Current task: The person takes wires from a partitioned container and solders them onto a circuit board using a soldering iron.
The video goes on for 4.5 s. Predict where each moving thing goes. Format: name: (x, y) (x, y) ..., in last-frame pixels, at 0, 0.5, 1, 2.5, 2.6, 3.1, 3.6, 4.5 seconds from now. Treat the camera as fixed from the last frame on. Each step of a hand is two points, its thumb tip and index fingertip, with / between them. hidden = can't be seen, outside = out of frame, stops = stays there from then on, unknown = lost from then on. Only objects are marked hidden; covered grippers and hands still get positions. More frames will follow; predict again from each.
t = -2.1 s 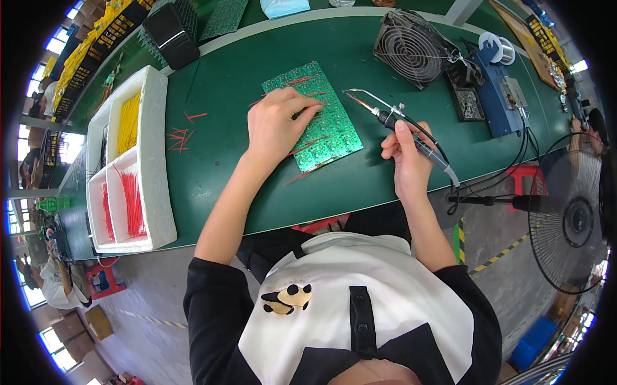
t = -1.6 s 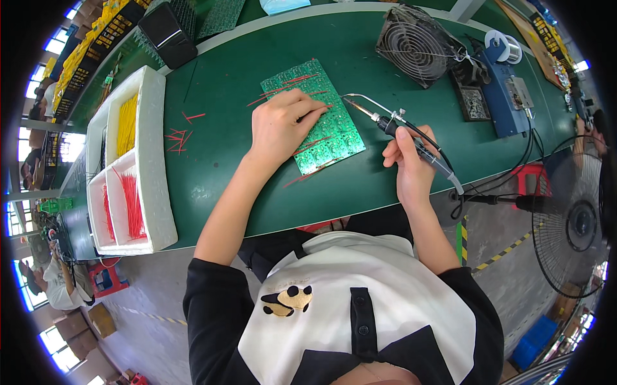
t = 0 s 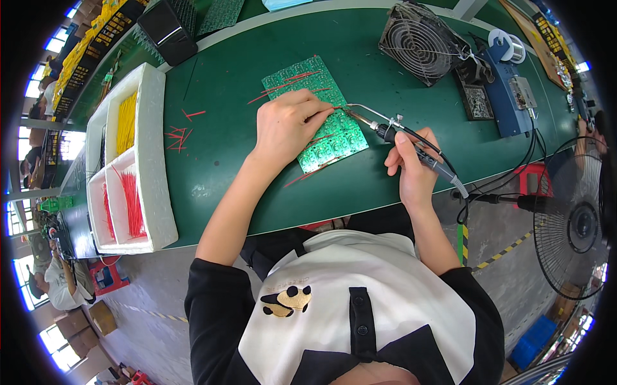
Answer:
soldering iron: (397, 138) (410, 143) (422, 156) (407, 162) (407, 162) (419, 161) (431, 159) (430, 167)
right hand: (401, 133)/(405, 142) (414, 137)/(416, 147) (427, 154)/(428, 159) (411, 158)/(415, 166) (411, 157)/(414, 165) (424, 160)/(426, 167) (438, 157)/(437, 163) (437, 165)/(436, 171)

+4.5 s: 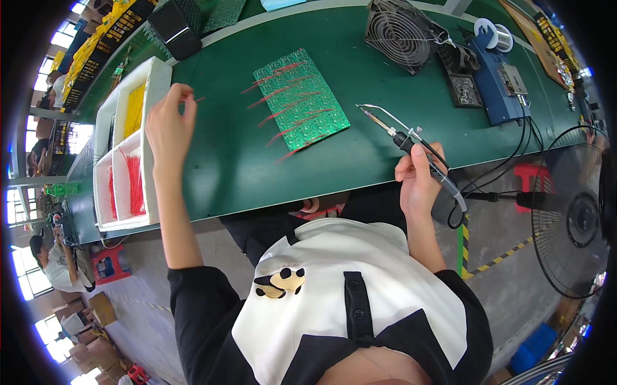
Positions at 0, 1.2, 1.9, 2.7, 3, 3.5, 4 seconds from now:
soldering iron: (412, 148) hidden (415, 161) (442, 129) (428, 134) (429, 118) (419, 114)
left hand: (197, 101)/(196, 99) (332, 134)/(329, 131) (333, 136)/(332, 133) (318, 156)/(315, 150) (323, 170)/(327, 157) outside (246, 381)/outside

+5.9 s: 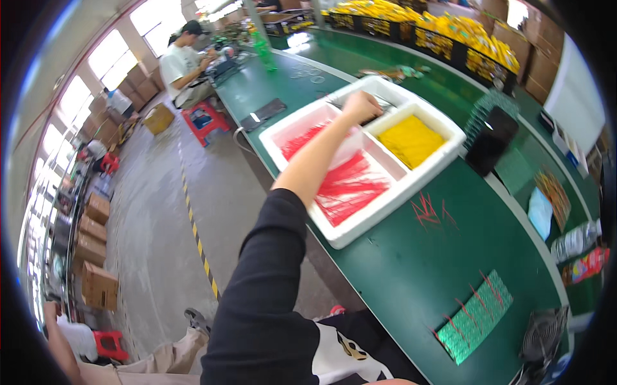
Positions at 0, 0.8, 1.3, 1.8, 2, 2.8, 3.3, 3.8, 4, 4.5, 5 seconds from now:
soldering iron: hidden outside outside hidden hidden hidden outside (519, 333) (515, 325) (505, 325) (503, 325)
bunch of black wires: (380, 108) (373, 101) (375, 99) (475, 102) (500, 221) hidden hidden (475, 258) (471, 252) (473, 258) (471, 257)
left hand: (379, 114)/(377, 111) (374, 96)/(374, 96) (375, 95)/(375, 94) (464, 108)/(464, 101) (496, 228)/(495, 229) (503, 254)/(501, 252) (491, 252)/(494, 257) (472, 262)/(472, 262) stops
right hand: outside outside outside outside outside (501, 383)/(499, 384) (500, 384)/outside (522, 332)/(518, 331) (517, 323)/(513, 329) (509, 323)/(506, 328) (507, 324)/(504, 329)

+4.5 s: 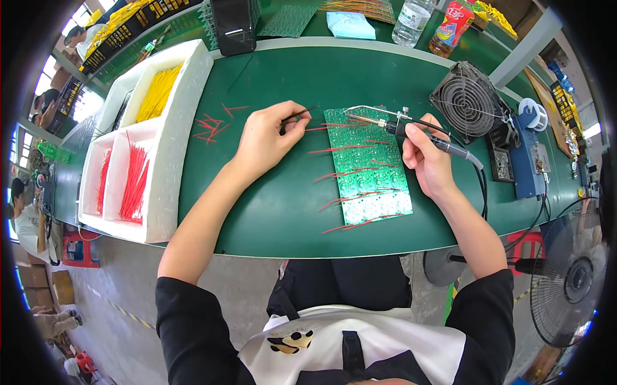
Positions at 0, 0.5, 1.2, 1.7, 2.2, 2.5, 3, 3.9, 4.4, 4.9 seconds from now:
soldering iron: (409, 132) (406, 133) (405, 137) (408, 134) (410, 133) (416, 139) (425, 150) (414, 158) stops
bunch of black wires: (298, 115) (296, 115) (298, 115) (300, 115) (299, 115) (299, 116) (255, 74) (310, 140) stops
left hand: (302, 122)/(303, 118) (301, 123)/(302, 120) (304, 122)/(304, 119) (304, 123)/(304, 120) (303, 122)/(304, 119) (303, 123)/(303, 120) (263, 82)/(262, 84) (312, 144)/(317, 138) stops

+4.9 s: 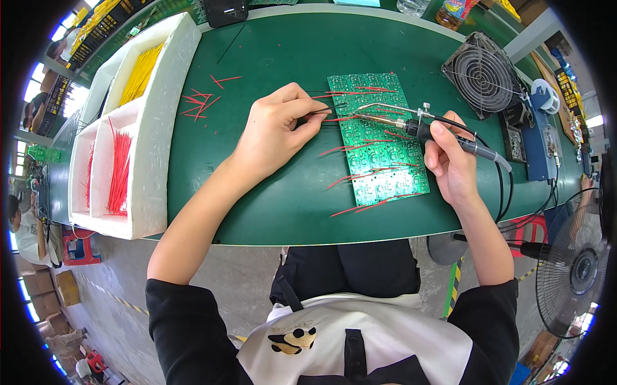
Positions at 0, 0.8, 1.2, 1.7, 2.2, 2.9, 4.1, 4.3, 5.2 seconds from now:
soldering iron: (430, 133) (449, 155) (438, 165) (439, 173) (434, 173) (431, 173) (452, 193) (447, 196) (431, 211)
bunch of black wires: (316, 111) (296, 98) (302, 127) (316, 141) (317, 146) (316, 145) (278, 97) (305, 144) (326, 174)
left hand: (319, 115)/(325, 109) (299, 105)/(297, 104) (317, 129)/(312, 127) (318, 144)/(318, 139) (316, 148)/(318, 144) (314, 149)/(316, 145) (279, 114)/(282, 112) (302, 151)/(299, 149) (329, 175)/(327, 174)
right hand: (436, 123)/(439, 134) (456, 148)/(458, 160) (445, 156)/(447, 165) (445, 167)/(449, 174) (440, 169)/(445, 174) (435, 169)/(442, 176) (458, 190)/(460, 194) (453, 195)/(457, 195) (431, 211)/(441, 212)

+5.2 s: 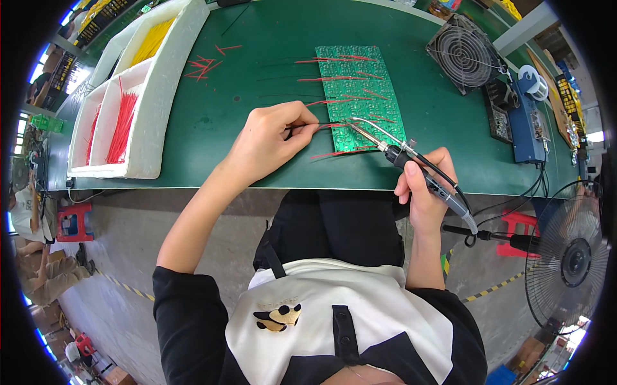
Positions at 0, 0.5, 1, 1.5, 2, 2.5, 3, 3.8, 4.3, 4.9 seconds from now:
soldering iron: (408, 165) (406, 163) (403, 163) (413, 168) (402, 163) (413, 170) (423, 178) (411, 193) (406, 191) (406, 190)
bunch of black wires: (308, 126) (308, 125) (309, 126) (308, 125) (308, 126) (308, 125) (299, 111) (321, 149) stops
left hand: (311, 127)/(309, 126) (310, 127)/(308, 125) (312, 127)/(310, 126) (313, 127)/(308, 125) (313, 127)/(306, 124) (314, 127)/(311, 125) (292, 114)/(294, 108) (310, 151)/(315, 146) unknown
right hand: (407, 163)/(418, 167) (407, 162)/(419, 166) (404, 163)/(416, 167) (414, 166)/(425, 170) (402, 165)/(414, 167) (414, 171)/(426, 175) (427, 179)/(435, 183) (412, 197)/(426, 194) (402, 197)/(417, 194) (403, 196)/(416, 194)

